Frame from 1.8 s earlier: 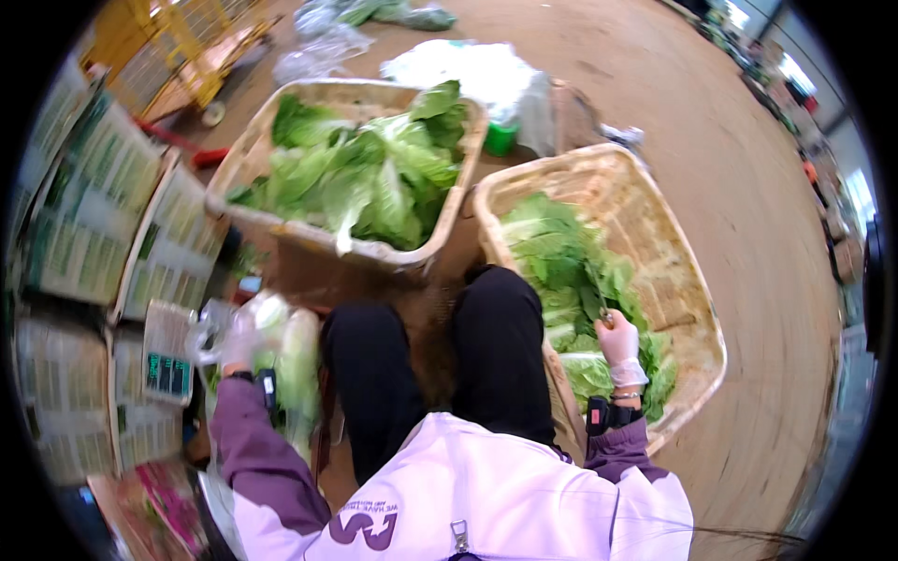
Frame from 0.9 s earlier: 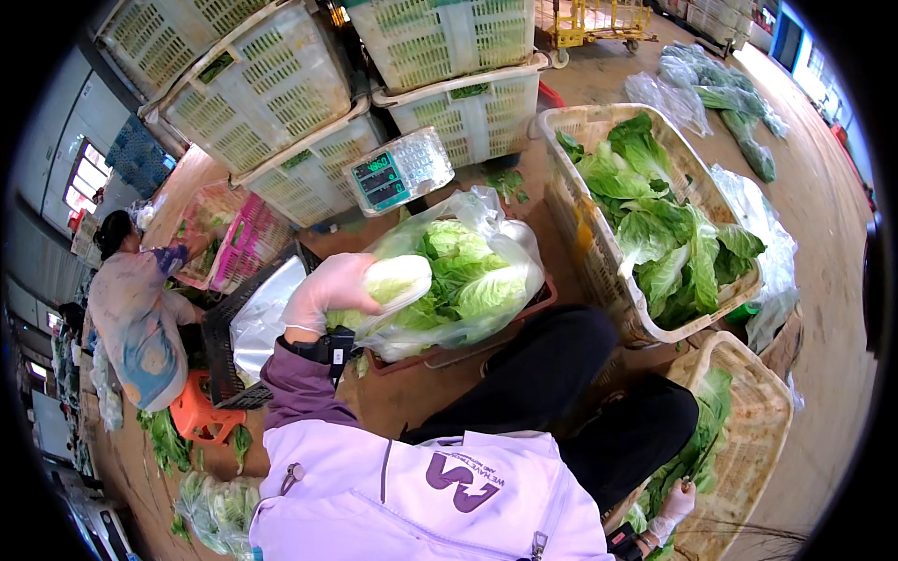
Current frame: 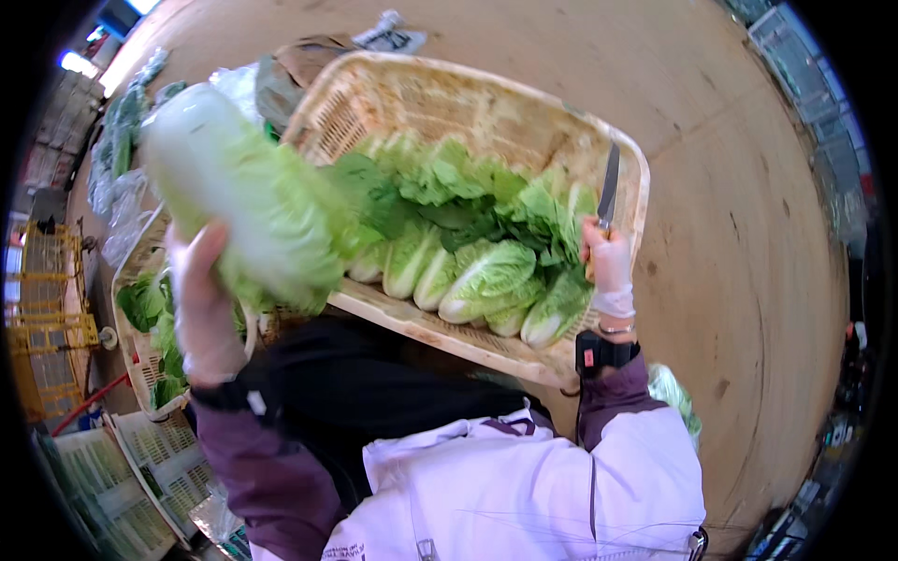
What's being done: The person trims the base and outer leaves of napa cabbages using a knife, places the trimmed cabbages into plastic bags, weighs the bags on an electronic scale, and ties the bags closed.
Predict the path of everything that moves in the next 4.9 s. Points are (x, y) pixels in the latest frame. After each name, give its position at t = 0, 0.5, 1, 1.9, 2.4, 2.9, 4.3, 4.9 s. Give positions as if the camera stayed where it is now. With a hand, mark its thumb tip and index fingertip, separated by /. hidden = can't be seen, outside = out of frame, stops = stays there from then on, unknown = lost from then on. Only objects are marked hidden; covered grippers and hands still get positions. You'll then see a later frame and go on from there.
knife with wooden handle: (608, 192) (607, 193) (629, 189) (535, 148) (542, 151) (550, 154) (122, 326) (81, 302)
small trimmed napa cabbage: (246, 203) (410, 238) (413, 253) (395, 263) stops
large leafy napa cabbage: (572, 217) (572, 217) (572, 217) (572, 217) (535, 199) (539, 213) (142, 405) (134, 392)
left hand: (214, 242)/(212, 202) (415, 255)/(415, 225) (414, 248)/(400, 211) (368, 265)/(353, 243) (433, 287)/(418, 279) (433, 272)/(417, 263) (164, 357)/(153, 333) (134, 385)/(137, 351)
right hand: (581, 223)/(580, 221) (585, 225)/(586, 215) (605, 211)/(604, 203) (545, 164)/(564, 163) (544, 166)/(563, 177) (546, 173)/(560, 165) (138, 341)/(132, 323) (98, 303)/(87, 292)

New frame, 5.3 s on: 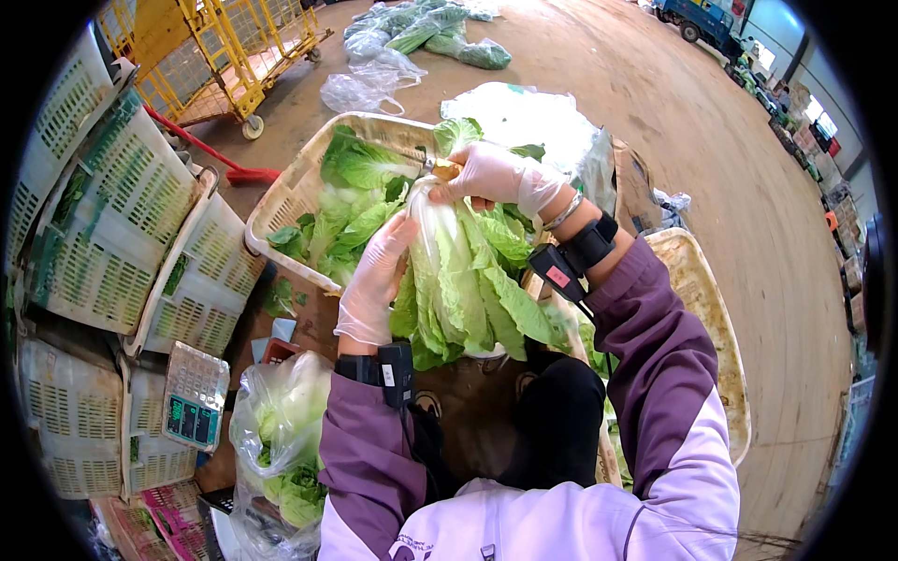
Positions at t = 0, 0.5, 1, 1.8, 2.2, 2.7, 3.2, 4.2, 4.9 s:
knife with wooden handle: (438, 165) (378, 168) (407, 102) (391, 165) (397, 225) (422, 213) (517, 192) (439, 145) (662, 358)
large leafy napa cabbage: (452, 266) (427, 281) (410, 267) (411, 278) (410, 272) (417, 260) (399, 257) (267, 284) (319, 312)
left hand: (417, 223)/(433, 211) (409, 240)/(425, 219) (369, 225)/(402, 209) (409, 250)/(421, 218) (427, 243)/(413, 209) (444, 241)/(423, 207) (414, 238)/(385, 204) (287, 240)/(298, 213) (312, 253)/(347, 217)
right hand: (431, 202)/(445, 197) (432, 180)/(439, 169) (425, 132)/(434, 100) (446, 187)/(443, 172) (458, 218)/(447, 196) (467, 219)/(473, 201) (524, 204)/(535, 207) (436, 203)/(433, 200) (671, 381)/(673, 382)

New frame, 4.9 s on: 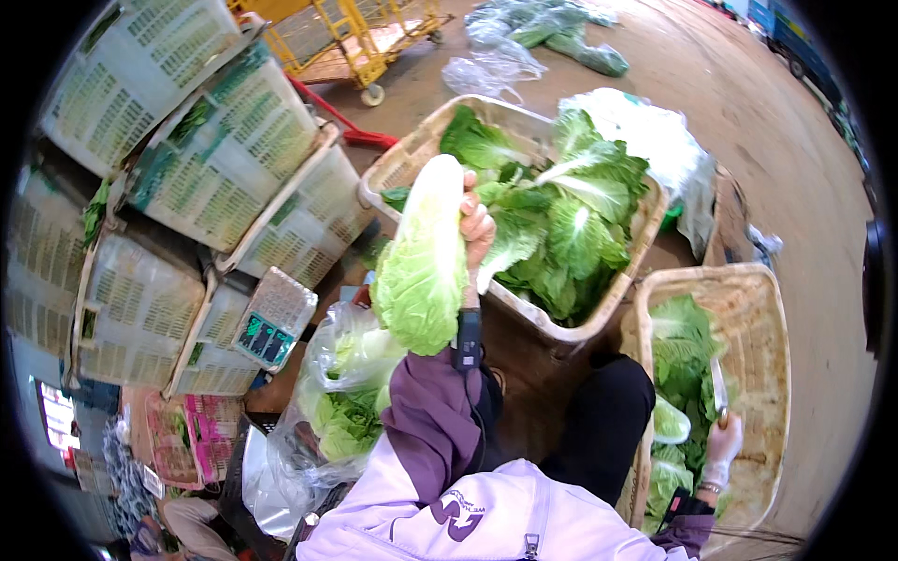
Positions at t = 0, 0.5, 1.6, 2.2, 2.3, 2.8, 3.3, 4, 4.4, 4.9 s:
knife with wooden handle: (720, 393) (679, 305) (547, 147) (555, 251) (541, 210) (574, 248) (577, 250) (605, 192) (513, 233) (550, 222)
large leafy napa cabbage: (425, 255) (564, 314) (524, 295) (529, 293) (531, 297) (534, 298) (545, 296) (488, 274) (508, 284) (505, 264)
left hand: (431, 201)/(468, 177) (543, 251)/(579, 250) (502, 265)/(539, 243) (494, 249)/(547, 213) (492, 235)/(543, 215) (510, 229)/(540, 233) (552, 259)/(550, 232) (480, 233)/(506, 226) (525, 267)/(530, 243) (525, 266)/(518, 230)
right hand: (722, 418)/(723, 420) (671, 330)/(675, 297) (572, 179)/(577, 149) (539, 269)/(539, 260) (537, 272)/(537, 265) (560, 268)/(561, 248) (558, 269)/(567, 246) (590, 209)/(588, 184) (560, 247)/(566, 241) (574, 248)/(583, 247)

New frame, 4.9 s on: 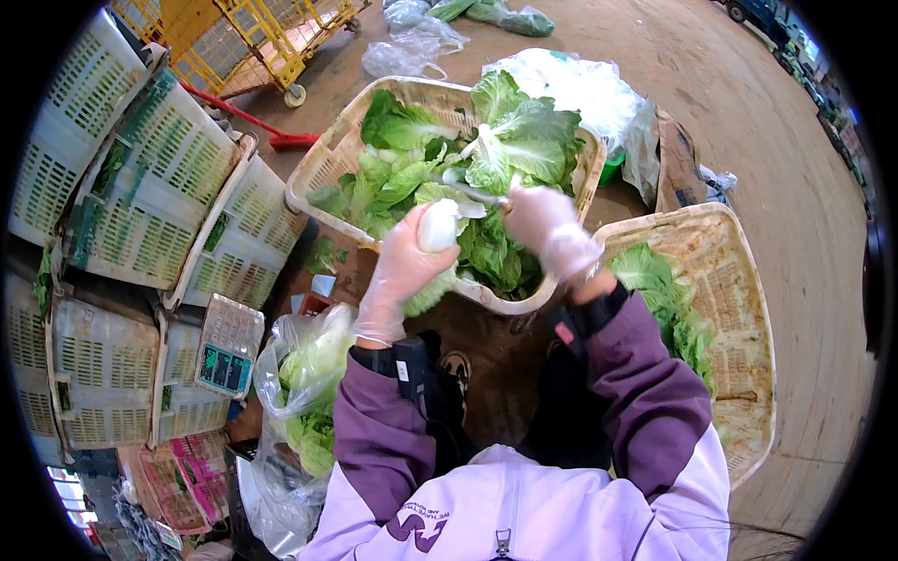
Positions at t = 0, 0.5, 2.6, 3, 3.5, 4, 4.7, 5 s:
knife with wooden handle: (480, 195) (498, 162) (637, 284) (643, 305) (649, 328) stops
large leafy napa cabbage: (435, 250) (444, 254) (470, 240) (422, 309) (450, 407) (306, 503) (310, 379) (289, 405)
clear plastic bag of cabbages: (306, 390) (306, 390) (306, 390) (306, 390) (306, 390) (306, 390) (292, 441) (298, 441)
left hand: (456, 248)/(443, 211) (445, 231)/(430, 195) (409, 205)/(426, 195) (473, 314)/(391, 259) (322, 492)/(263, 474) (354, 506)/(314, 460) (354, 377)/(315, 358) (314, 445)/(290, 423)
right hand: (508, 218)/(520, 215) (497, 208)/(500, 214) (642, 300)/(652, 285) (473, 357)/(470, 272) (452, 421)/(450, 357) (351, 492)/(321, 449) (284, 375)/(284, 365) (288, 383)/(284, 372)

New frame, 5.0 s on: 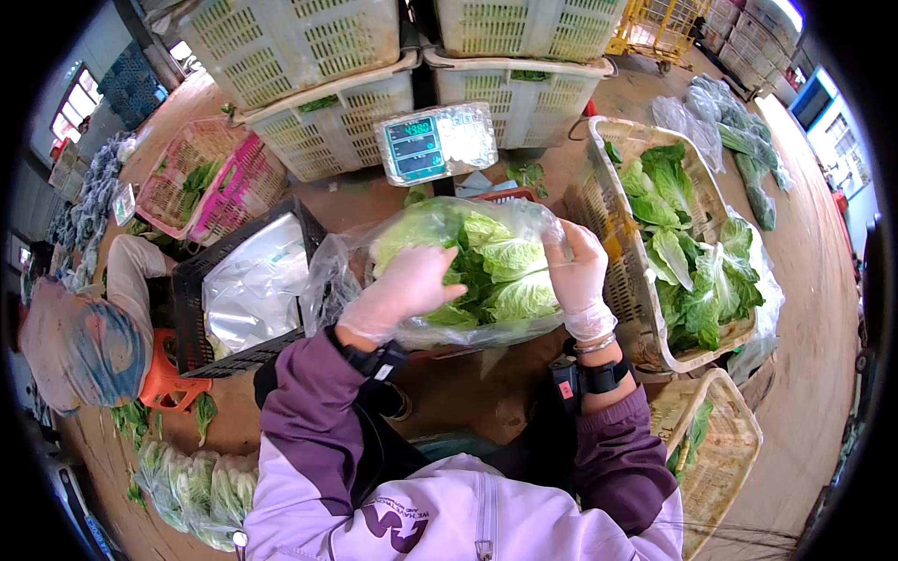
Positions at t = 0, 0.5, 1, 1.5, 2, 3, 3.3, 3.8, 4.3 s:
clear plastic bag of cabbages: (463, 273) (459, 274) (461, 262) (464, 267) (453, 274) (461, 261) (479, 271) (471, 275) (475, 288)
left hand: (459, 290)/(448, 251) (318, 278)/(292, 272) (351, 153)/(360, 174) (346, 171)/(380, 176) (480, 252)/(492, 241) (497, 243)/(497, 233) (426, 223)/(420, 224) (414, 217)/(417, 249) (380, 256)/(387, 284)
right hand: (549, 232)/(555, 222) (563, 238)/(554, 244) (592, 125)/(582, 142) (561, 188)/(535, 156) (469, 223)/(458, 187) (503, 191)/(503, 195) (578, 209)/(571, 224) (552, 175)/(549, 185) (568, 220)/(565, 226)

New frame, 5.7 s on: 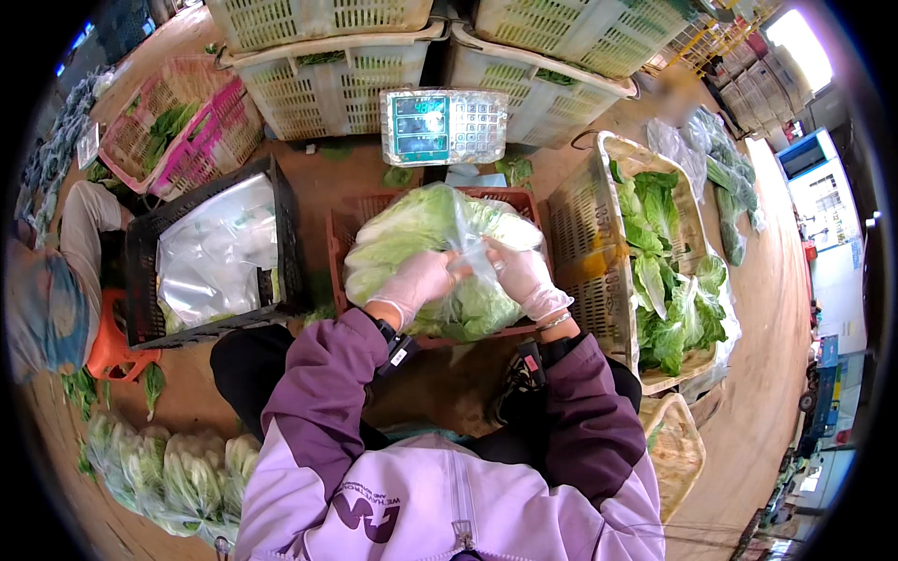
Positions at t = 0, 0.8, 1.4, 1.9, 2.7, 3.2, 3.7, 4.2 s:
clear plastic bag of cabbages: (446, 259) (449, 261) (456, 261) (447, 265) (472, 263) (472, 272) (464, 269) (457, 263)
left hand: (466, 270)/(447, 257) (395, 227)/(403, 230) (385, 194)/(405, 223) (342, 219)/(365, 242) (481, 176)/(472, 180) (501, 207)/(477, 151) (444, 188)/(451, 161) (370, 181)/(385, 190)
right hand: (487, 261)/(486, 231) (524, 246)/(515, 238) (549, 254)/(534, 252) (546, 225)/(536, 221) (504, 188)/(524, 196) (484, 201)/(493, 164) (530, 204)/(529, 181) (562, 220)/(548, 219)

